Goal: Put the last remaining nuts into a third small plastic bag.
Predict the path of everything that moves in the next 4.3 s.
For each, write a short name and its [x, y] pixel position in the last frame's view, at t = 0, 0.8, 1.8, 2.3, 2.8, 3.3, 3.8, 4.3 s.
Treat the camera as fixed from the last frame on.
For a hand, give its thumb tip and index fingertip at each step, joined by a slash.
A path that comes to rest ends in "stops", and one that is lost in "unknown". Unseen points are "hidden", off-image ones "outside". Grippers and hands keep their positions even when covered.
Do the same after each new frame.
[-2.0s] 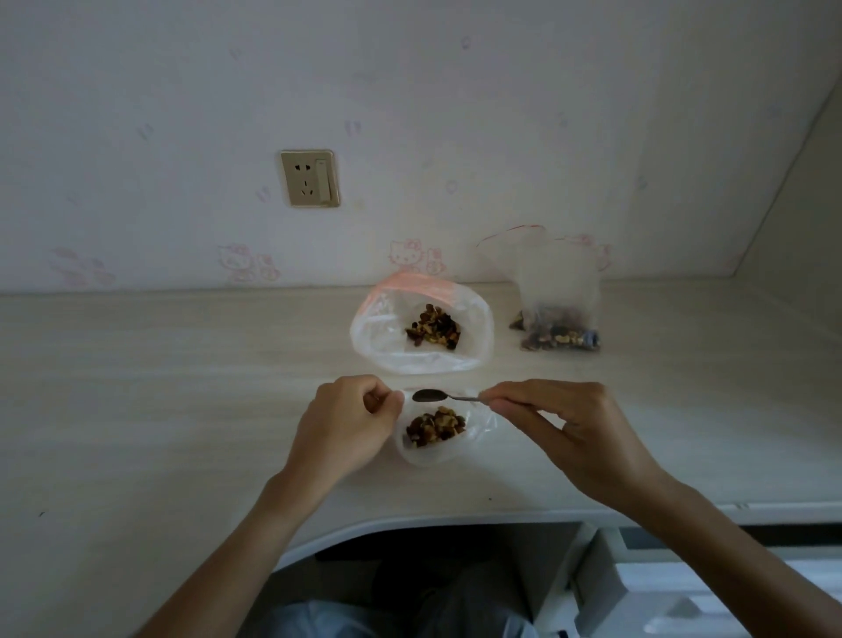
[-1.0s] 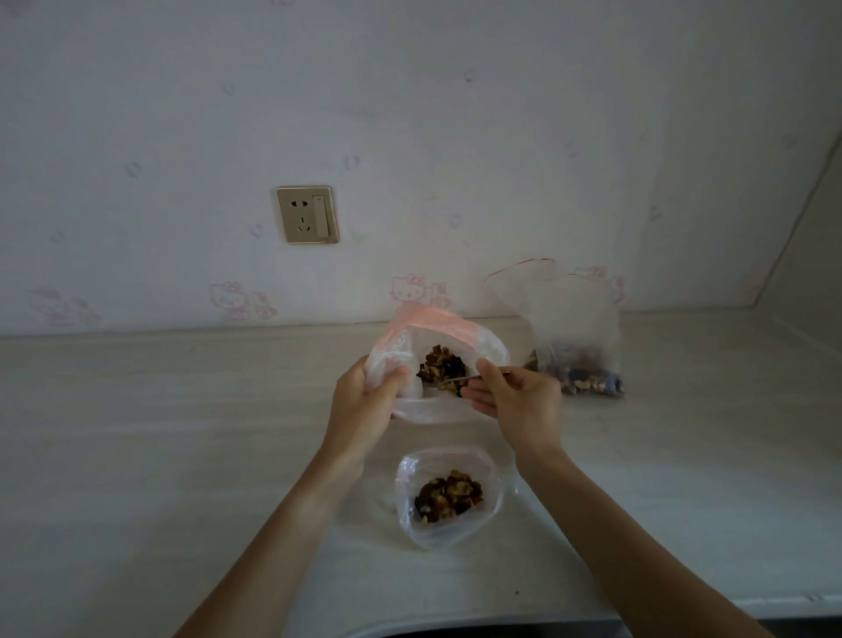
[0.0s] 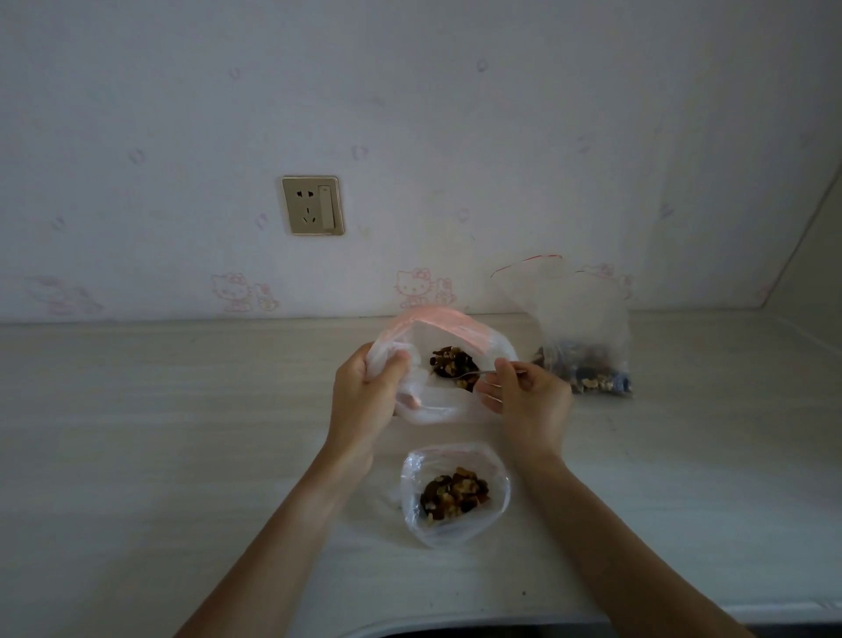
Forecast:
small metal spoon: [484, 372] [477, 368] [508, 414] [537, 465] [521, 410] [488, 381] [479, 352] [481, 359]
white plastic bag with pink rim: [442, 364] [438, 370] [427, 375] [427, 375] [427, 375] [432, 380] [422, 377] [425, 383]
small clear bag with rolled rim: [455, 493] [455, 493] [455, 493] [469, 489] [484, 487] stops
left hand: [404, 352]/[410, 351] [399, 359]/[405, 364] [376, 417]/[357, 437] [423, 444]/[424, 455] [415, 412]/[407, 420] [436, 339]/[426, 322] [383, 331]/[385, 338] [411, 357]/[410, 363]
right hand: [504, 361]/[491, 370] [496, 359]/[489, 365] [559, 394]/[545, 404] [574, 470]/[555, 451] [574, 392]/[560, 397] [507, 353]/[498, 372] [500, 339]/[491, 344] [488, 355]/[488, 362]

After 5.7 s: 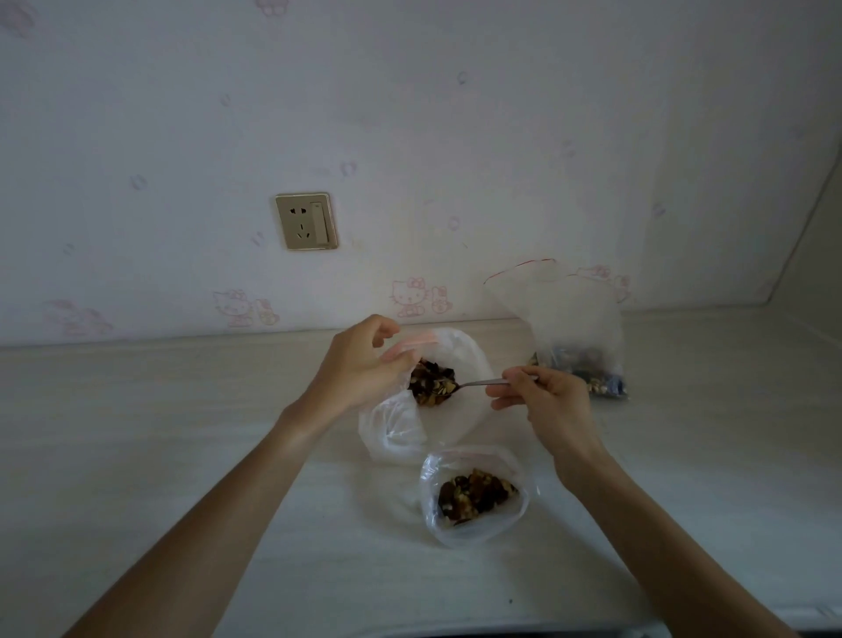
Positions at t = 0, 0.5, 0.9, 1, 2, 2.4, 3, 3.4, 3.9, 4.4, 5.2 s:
small metal spoon: [479, 383] [515, 418] [514, 477] [508, 486] [469, 390] [466, 395] [463, 376] [464, 377] [474, 384] [514, 432] [501, 484]
left hand: [416, 353]/[398, 330] [430, 443]/[415, 458] [433, 459]/[432, 474] [431, 456]/[430, 472] [402, 376]/[395, 377] [398, 372]/[401, 368] [405, 340]/[404, 357] [400, 330]/[383, 350] [402, 356]/[377, 323] [421, 452]/[412, 457] [427, 458]/[429, 487]
right hand: [515, 370]/[501, 378] [574, 392]/[555, 402] [555, 463]/[534, 462] [544, 490]/[519, 478] [489, 370]/[478, 388] [489, 372]/[479, 390] [484, 364]/[472, 375] [483, 367]/[473, 374] [502, 372]/[491, 379] [562, 411]/[546, 424] [541, 478]/[524, 479]

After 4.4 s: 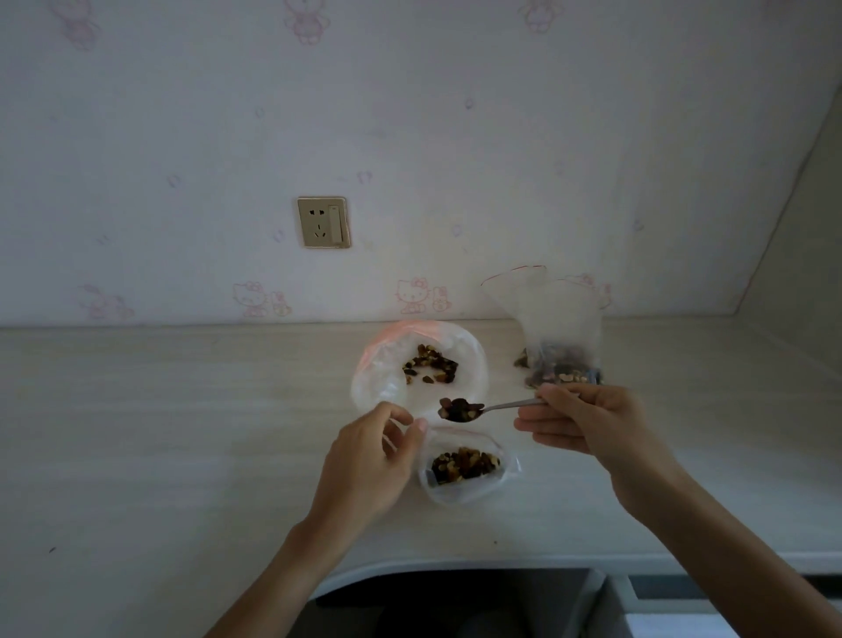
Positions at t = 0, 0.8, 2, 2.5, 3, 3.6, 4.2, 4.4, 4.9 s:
small metal spoon: [503, 405] [490, 441] [459, 368] [454, 364] [462, 362] [463, 367] [476, 383] [496, 411] [512, 443]
left hand: [423, 420]/[415, 426] [427, 427]/[429, 452] [388, 359]/[385, 374] [387, 348]/[394, 357] [387, 350]/[395, 359] [377, 352]/[386, 364] [375, 373]/[356, 355] [394, 406]/[387, 404] [420, 433]/[415, 440]
right hand: [544, 388]/[530, 399] [524, 435]/[509, 438] [460, 353]/[450, 368] [470, 351]/[462, 357] [477, 352]/[469, 356] [484, 358]/[477, 363] [514, 368]/[503, 372] [541, 392]/[529, 398] [533, 429]/[526, 433]

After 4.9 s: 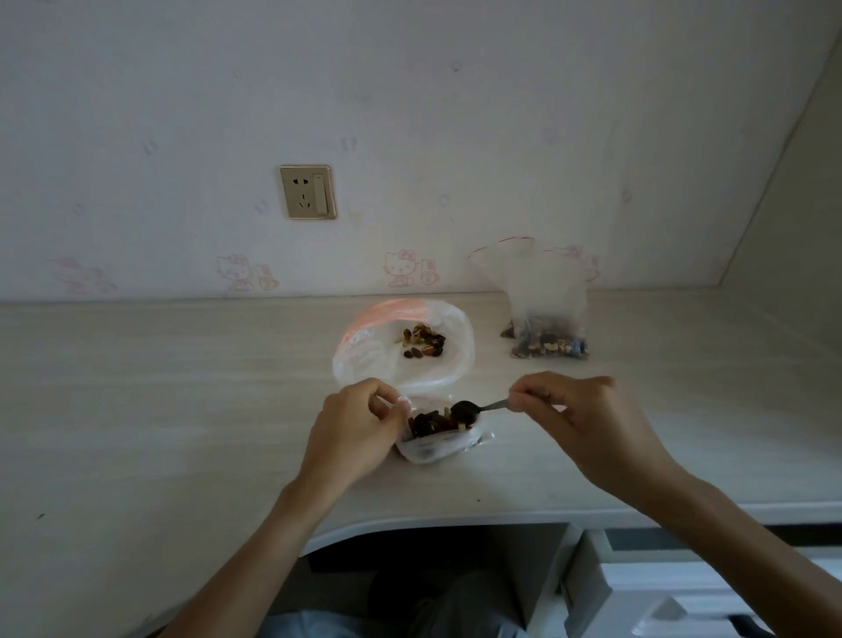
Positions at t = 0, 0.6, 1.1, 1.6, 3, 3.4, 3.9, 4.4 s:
small metal spoon: [495, 405] [499, 376] [471, 342] [463, 343] [452, 334] [479, 349] [475, 394] [479, 373]
left hand: [406, 400]/[401, 406] [400, 385]/[396, 392] [373, 340]/[333, 323] [380, 325]/[385, 333] [369, 329]/[353, 318] [387, 380]/[378, 384] [408, 391]/[409, 410] [389, 380]/[382, 401]
right hand: [515, 391]/[509, 396] [535, 363]/[525, 362] [492, 324]/[480, 338] [482, 331]/[473, 342] [476, 323]/[468, 329] [516, 332]/[508, 341] [503, 379]/[493, 382] [514, 357]/[504, 356]

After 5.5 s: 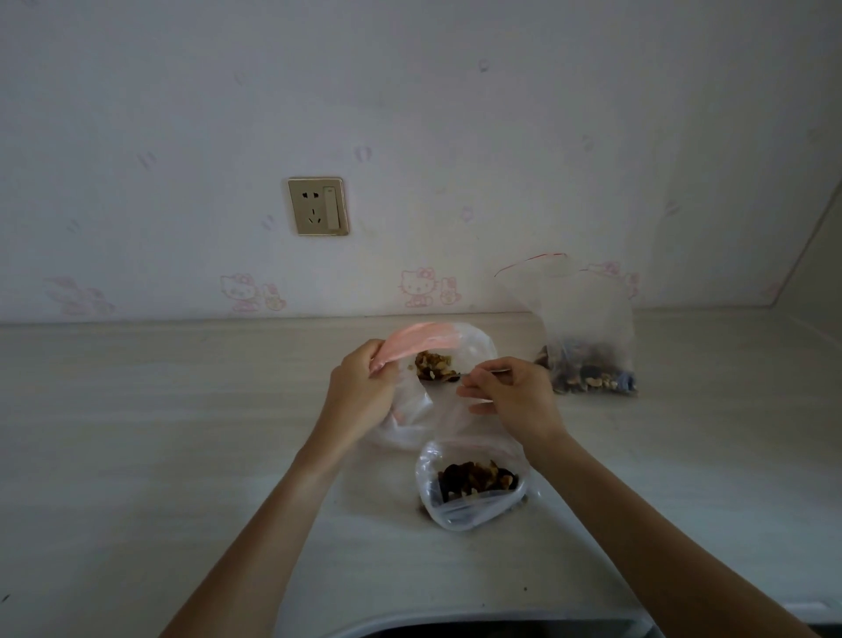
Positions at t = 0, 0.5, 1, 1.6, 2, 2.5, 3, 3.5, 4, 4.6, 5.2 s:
small metal spoon: [479, 374] [472, 362] [478, 369] [496, 375] [536, 422] [544, 469] [541, 421] [488, 384] [494, 378] [468, 367] [458, 374]
left hand: [387, 357]/[403, 357] [392, 338]/[398, 356] [391, 331]/[395, 353] [395, 352]/[385, 324] [441, 430]/[432, 436] [436, 435]/[441, 447] [427, 413]/[428, 424] [406, 392]/[340, 365] [415, 388]/[392, 347] [414, 387]/[403, 345] [393, 360]/[392, 362]
right hand: [476, 372]/[471, 375] [476, 362]/[475, 358] [484, 369]/[484, 364] [514, 373]/[510, 369] [568, 419]/[560, 415] [572, 486]/[557, 476] [570, 430]/[563, 418] [504, 377]/[499, 383] [513, 375]/[507, 377] [480, 363]/[478, 361] [468, 373]/[463, 370]

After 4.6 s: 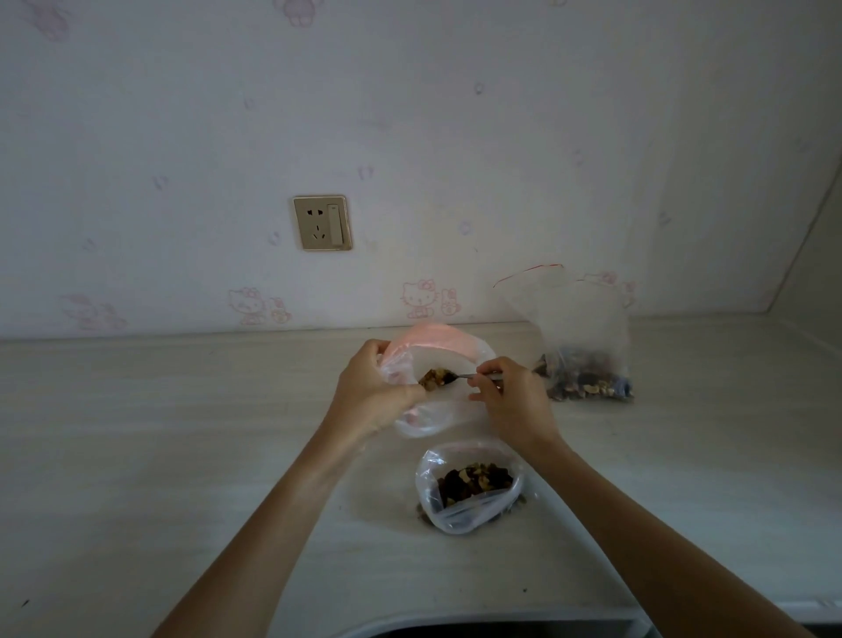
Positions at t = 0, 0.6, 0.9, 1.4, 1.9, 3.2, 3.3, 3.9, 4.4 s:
small metal spoon: [468, 376] [458, 383] [459, 382] [495, 381] [501, 384] [526, 430] [527, 414] [508, 397] [487, 395]
white plastic bag with pink rim: [435, 378] [432, 382] [431, 382] [444, 375] [433, 387] [431, 391] [431, 391] [448, 364] [451, 365]
left hand: [416, 395]/[405, 356] [395, 370]/[395, 371] [390, 369]/[389, 364] [399, 353]/[399, 351] [398, 380]/[363, 345] [432, 445]/[429, 470] [417, 434]/[407, 461] [421, 378]/[390, 391] [437, 393]/[435, 383]
right hand: [480, 372]/[478, 370] [468, 382]/[464, 379] [469, 377]/[465, 376] [511, 379]/[508, 378] [525, 380]/[521, 382] [558, 432]/[548, 426] [561, 413]/[554, 410] [518, 392]/[515, 395] [502, 386]/[497, 390]

